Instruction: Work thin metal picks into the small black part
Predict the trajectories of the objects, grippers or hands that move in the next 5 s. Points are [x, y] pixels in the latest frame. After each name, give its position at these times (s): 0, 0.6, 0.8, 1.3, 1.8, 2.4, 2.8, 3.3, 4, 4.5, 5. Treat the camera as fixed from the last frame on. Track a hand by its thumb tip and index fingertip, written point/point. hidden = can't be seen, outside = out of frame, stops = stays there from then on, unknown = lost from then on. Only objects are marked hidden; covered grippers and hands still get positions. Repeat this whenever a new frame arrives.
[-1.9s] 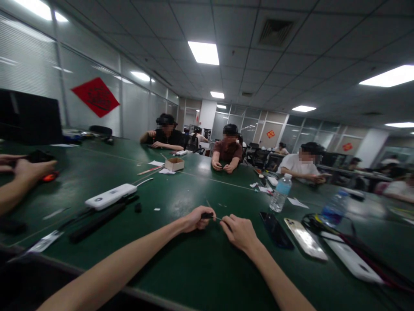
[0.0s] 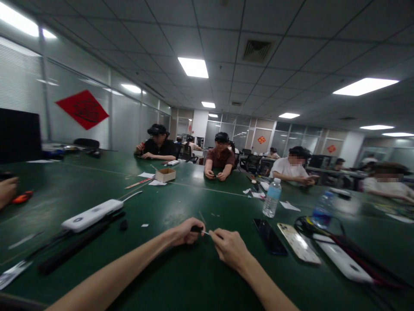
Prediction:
thin metal pick with black handle: [212, 235] [212, 233] [212, 232] [212, 230] [210, 231] [211, 235] [213, 235] [224, 224] [215, 231] [208, 236] [206, 238]
left hand: [203, 225]/[204, 233] [202, 222]/[204, 230] [201, 220]/[204, 227] [200, 219]/[204, 224] [200, 219]/[204, 224] [200, 220]/[204, 225] [200, 221]/[204, 227] [198, 217]/[201, 220] [199, 217]/[202, 222] [206, 228]/[203, 235] [207, 227]/[201, 236]
right hand: [218, 243]/[209, 232] [216, 237]/[211, 231] [215, 236]/[211, 231] [215, 236]/[209, 229] [213, 236]/[208, 229] [211, 236]/[207, 229] [214, 237]/[210, 236] [222, 225]/[221, 230] [213, 236]/[212, 234] [208, 238]/[204, 232] [207, 241]/[202, 233]

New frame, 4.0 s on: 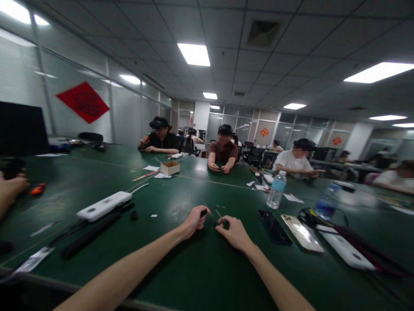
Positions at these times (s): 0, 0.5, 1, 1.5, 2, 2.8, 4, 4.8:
small black plastic part: [203, 213] [208, 224] [208, 225] [207, 225] [211, 227] [210, 222] stops
thin metal pick with black handle: [223, 221] [217, 226] [215, 228] [214, 230] [221, 220] [223, 219] [219, 218] [225, 219]
left hand: [206, 208]/[209, 212] [214, 218]/[210, 225] [215, 218]/[209, 226] [214, 219]/[208, 226] [218, 223]/[214, 228] [214, 214]/[214, 224] [215, 213]/[216, 227] [215, 213]/[218, 224]
right hand: [221, 226]/[219, 224] [217, 227]/[212, 222] [215, 230]/[210, 223] [216, 231]/[210, 225] [216, 229]/[218, 227] [219, 223]/[220, 223] [214, 228]/[214, 223] [223, 224]/[221, 221]

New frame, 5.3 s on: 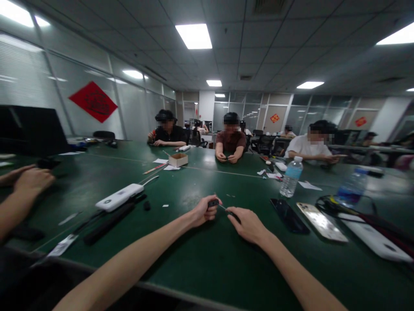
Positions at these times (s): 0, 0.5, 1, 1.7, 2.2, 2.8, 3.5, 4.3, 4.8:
small black plastic part: [213, 203] [213, 204] [215, 208] [214, 215] [214, 207] [214, 204] [220, 213] stops
thin metal pick with black handle: [229, 213] [229, 213] [229, 217] [233, 221] [233, 216] [242, 208] [227, 211] [229, 214] [229, 213]
left hand: [216, 196]/[221, 204] [217, 200]/[221, 205] [218, 202]/[222, 208] [222, 210]/[223, 219] [220, 202]/[222, 208] [218, 201]/[221, 205] [224, 208]/[224, 214] [224, 201]/[221, 218] [224, 200]/[220, 217]
right hand: [231, 217]/[227, 211] [231, 217]/[227, 212] [229, 219]/[227, 217] [233, 222]/[232, 226] [233, 218]/[232, 221] [236, 212]/[238, 211] [227, 213]/[224, 207] [222, 220]/[223, 214] [223, 218]/[223, 214]

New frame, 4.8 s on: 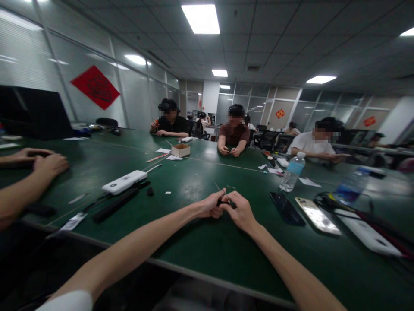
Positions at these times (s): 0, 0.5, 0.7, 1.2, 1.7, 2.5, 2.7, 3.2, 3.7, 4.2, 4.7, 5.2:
thin metal pick with black handle: [230, 201] [231, 201] [231, 201] [228, 203] [227, 203] [228, 203] [229, 202] [231, 205] [232, 205] [239, 197] stops
left hand: [226, 189]/[221, 204] [225, 189]/[220, 205] [225, 188]/[222, 205] [223, 187]/[224, 206] [222, 186]/[223, 207] [222, 187]/[224, 206] [223, 187]/[224, 205] [228, 189]/[226, 207] [226, 188]/[225, 204] [226, 188]/[231, 197] stops
right hand: [224, 205]/[224, 202] [224, 204]/[224, 202] [224, 205]/[225, 202] [230, 206]/[224, 200] [228, 206]/[222, 200] [230, 205]/[224, 200] [231, 205]/[225, 201] [232, 206]/[230, 204] [233, 207]/[229, 202] [233, 197]/[232, 197] stops

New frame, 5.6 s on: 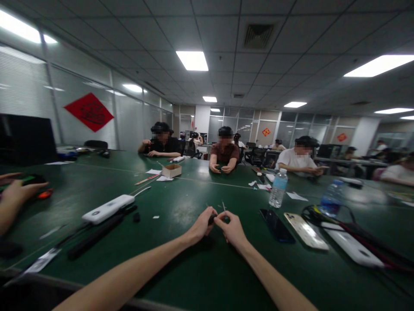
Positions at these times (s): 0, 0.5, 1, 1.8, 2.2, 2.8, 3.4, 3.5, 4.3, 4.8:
thin metal pick with black handle: [226, 216] [225, 218] [226, 219] [223, 222] [220, 220] [219, 225] [223, 227] [223, 228] [221, 222] [221, 222]
right hand: [218, 218]/[219, 221] [216, 225]/[221, 225] [216, 226]/[223, 226] [223, 223]/[221, 223] [222, 222]/[222, 222] [219, 227]/[220, 230] [218, 229]/[219, 233] [220, 229]/[221, 232] [220, 224]/[222, 228] [221, 222]/[222, 227]

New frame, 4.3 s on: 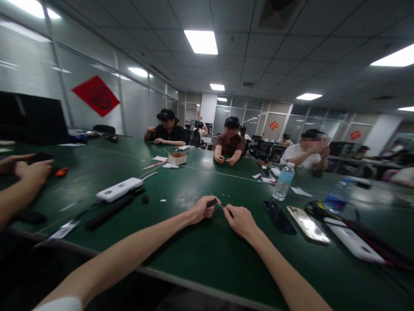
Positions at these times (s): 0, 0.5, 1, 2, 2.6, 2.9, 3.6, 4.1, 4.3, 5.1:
thin metal pick with black handle: [226, 209] [226, 208] [223, 210] [228, 212] [232, 207] [234, 205] [223, 211] [222, 209] [223, 207] [229, 204]
small black cover piece: hidden hidden hidden hidden [222, 218] [222, 218] [214, 209] hidden hidden hidden
right hand: [226, 210]/[227, 214] [226, 209]/[227, 213] [223, 209]/[225, 214] [228, 213]/[229, 218] [231, 207]/[230, 212] [231, 210]/[232, 210] [222, 212]/[219, 208] [220, 212]/[217, 208] [220, 212]/[219, 207] [225, 208]/[226, 206]

